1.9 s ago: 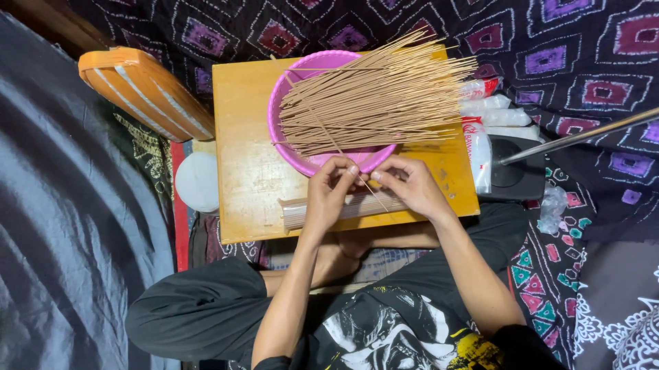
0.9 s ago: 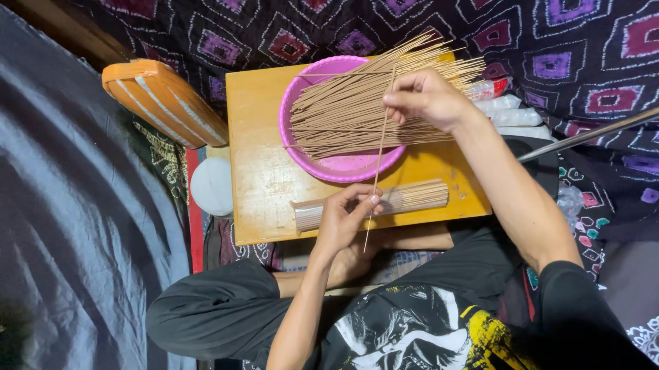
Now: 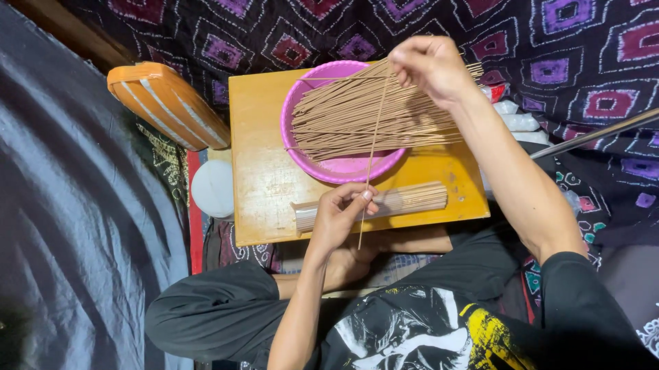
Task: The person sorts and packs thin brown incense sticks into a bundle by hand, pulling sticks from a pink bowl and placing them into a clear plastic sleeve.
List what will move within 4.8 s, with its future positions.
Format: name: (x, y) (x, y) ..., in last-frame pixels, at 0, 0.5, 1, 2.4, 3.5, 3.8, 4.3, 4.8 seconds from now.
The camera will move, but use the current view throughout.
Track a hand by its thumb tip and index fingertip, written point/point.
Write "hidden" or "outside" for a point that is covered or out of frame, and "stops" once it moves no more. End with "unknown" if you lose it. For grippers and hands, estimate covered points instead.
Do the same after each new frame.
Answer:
thin brown incense stick: (372, 156) (370, 158) (359, 165) (371, 147) (350, 159) (364, 158) (366, 159) (375, 162)
left hand: (371, 194)/(378, 189) (368, 193)/(376, 188) (364, 187)/(371, 187) (338, 142)/(327, 141) (398, 160)/(395, 156) (336, 154)/(333, 152) (394, 167)/(383, 151) (315, 158)/(312, 157)
right hand: (395, 51)/(393, 55) (371, 128)/(373, 131) (425, 51)/(417, 52) (429, 158)/(423, 155) (405, 168)/(400, 164) (420, 164)/(416, 160) (411, 167)/(406, 163) (447, 168)/(443, 165)

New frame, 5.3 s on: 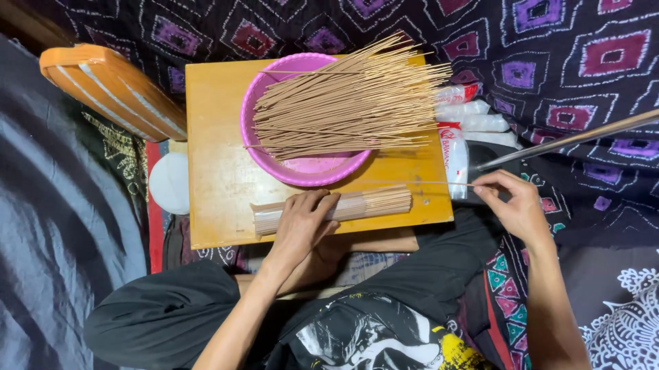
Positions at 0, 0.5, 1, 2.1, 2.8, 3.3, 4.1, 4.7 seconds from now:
thin brown incense stick: (404, 182) (433, 197) (423, 192) (394, 191) stops
left hand: (336, 222)/(337, 195) (319, 215)/(321, 190) (319, 214)/(321, 191) (316, 217)/(318, 198) stops
right hand: (477, 189)/(474, 187) (517, 210)/(512, 209) (502, 204)/(498, 203) (452, 197)/(447, 194) (430, 189)/(425, 186) (443, 195)/(438, 191) (424, 192)/(419, 188) (422, 187)/(417, 185)

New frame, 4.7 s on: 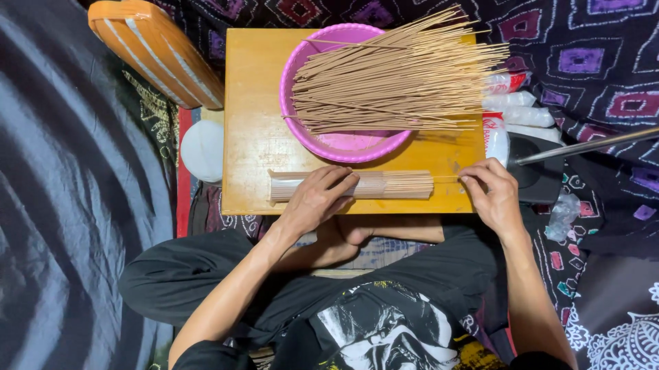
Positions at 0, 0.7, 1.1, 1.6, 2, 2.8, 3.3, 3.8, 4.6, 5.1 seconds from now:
incense bundle in clear plastic sleeve: (351, 186) (351, 186) (351, 186) (351, 186) (351, 186) (351, 186) (351, 186) (350, 184) (370, 190) (374, 191)
left hand: (351, 197)/(357, 178) (350, 197)/(356, 178) (351, 196)/(356, 178) (350, 195)/(356, 177) (349, 194)/(356, 176) (350, 194)/(356, 177) (349, 195)/(357, 177) (318, 205)/(330, 173) (346, 205)/(352, 184) (377, 186)/(384, 170)
right hand: (465, 177)/(459, 174) (436, 175)/(431, 173) (438, 179)/(435, 166) (443, 181)/(443, 167) (440, 183)/(439, 168) (437, 178)/(436, 163) (433, 180)/(429, 167) (391, 191)/(391, 181) (387, 193)/(386, 178) (411, 118)/(411, 115)

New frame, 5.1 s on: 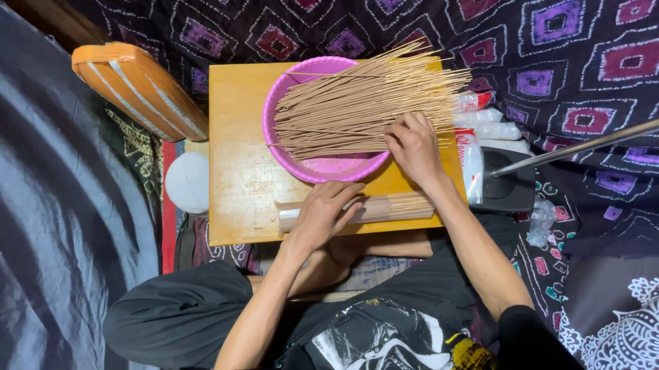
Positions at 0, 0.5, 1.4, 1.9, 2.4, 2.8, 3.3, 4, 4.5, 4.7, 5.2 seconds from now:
thin brown incense stick: hidden (347, 128) (356, 149) (345, 118) (339, 123) (346, 149) (360, 115) (354, 131) (351, 165) (364, 147) (352, 111)
left hand: (360, 206)/(365, 190) (365, 172)/(361, 156) (302, 117)/(299, 121) (367, 158)/(359, 139) (361, 155)/(354, 153) (309, 109)/(306, 105) (323, 117)/(314, 108) (361, 150)/(360, 146) (324, 73)/(324, 73) (316, 92)/(312, 93) (364, 173)/(359, 168)
right hand: (387, 139)/(387, 137) (393, 139)/(391, 138) (402, 172)/(398, 167) (371, 166)/(368, 160) (363, 170)/(362, 167) (380, 190)/(378, 190) (376, 169)/(377, 162) (362, 174)/(361, 166) (362, 210)/(365, 211) (365, 190)/(363, 186) (347, 158)/(349, 152)

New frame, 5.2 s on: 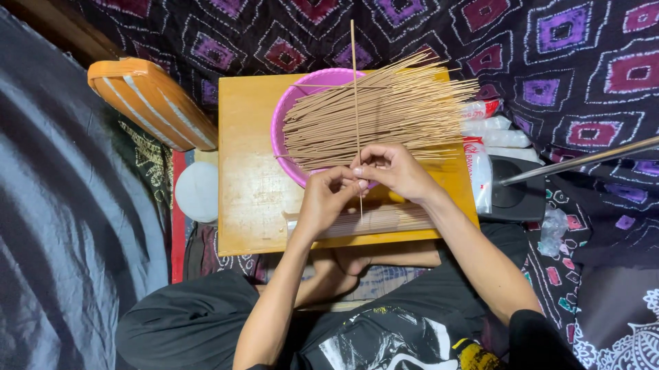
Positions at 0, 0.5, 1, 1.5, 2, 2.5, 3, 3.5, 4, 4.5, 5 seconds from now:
thin brown incense stick: (357, 123) (370, 149) (365, 162) (372, 133) (370, 168) (353, 150) (367, 164) (365, 152) (360, 161) (368, 157) (373, 158)
left hand: (369, 185)/(365, 179) (369, 195)/(370, 187) (362, 201)/(370, 195) (363, 195)/(367, 186) (366, 209)/(373, 202) (357, 188)/(366, 182) (357, 204)/(369, 200) (357, 196)/(360, 189) (351, 203)/(353, 197) (342, 191)/(343, 186) (349, 181)/(352, 175)
right hand: (352, 169)/(354, 163) (367, 136)/(371, 138) (378, 116)/(373, 113) (361, 174)/(357, 169) (374, 119)/(374, 119) (349, 174)/(348, 173) (383, 95)/(383, 97) (356, 169)/(352, 165) (412, 100)/(394, 106) (413, 116)/(408, 110) (350, 168)/(347, 159)

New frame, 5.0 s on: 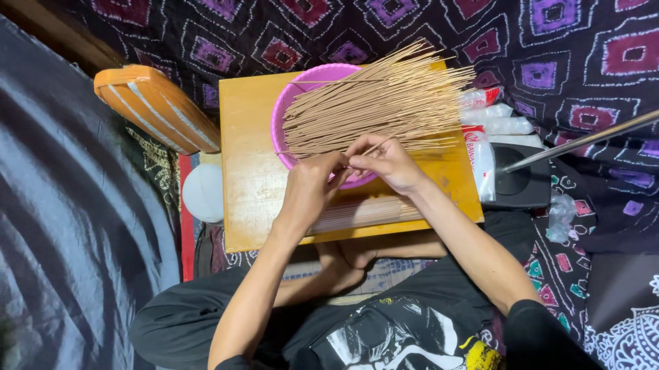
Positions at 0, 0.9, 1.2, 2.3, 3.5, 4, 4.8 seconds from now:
thin brown incense stick: (371, 150) (372, 148) (364, 155) (366, 156) (360, 159) (365, 120) (376, 132)
left hand: (348, 173)/(350, 167) (340, 168)/(343, 165) (326, 163)/(328, 161) (338, 162)/(339, 161) (349, 196)/(352, 196) (368, 156)/(376, 151) (347, 121)/(325, 96)
right hand: (349, 161)/(346, 153) (355, 162)/(350, 147) (374, 151)/(371, 143) (368, 152)/(368, 144) (429, 60)/(420, 58) (371, 176)/(363, 178) (397, 188)/(394, 184)

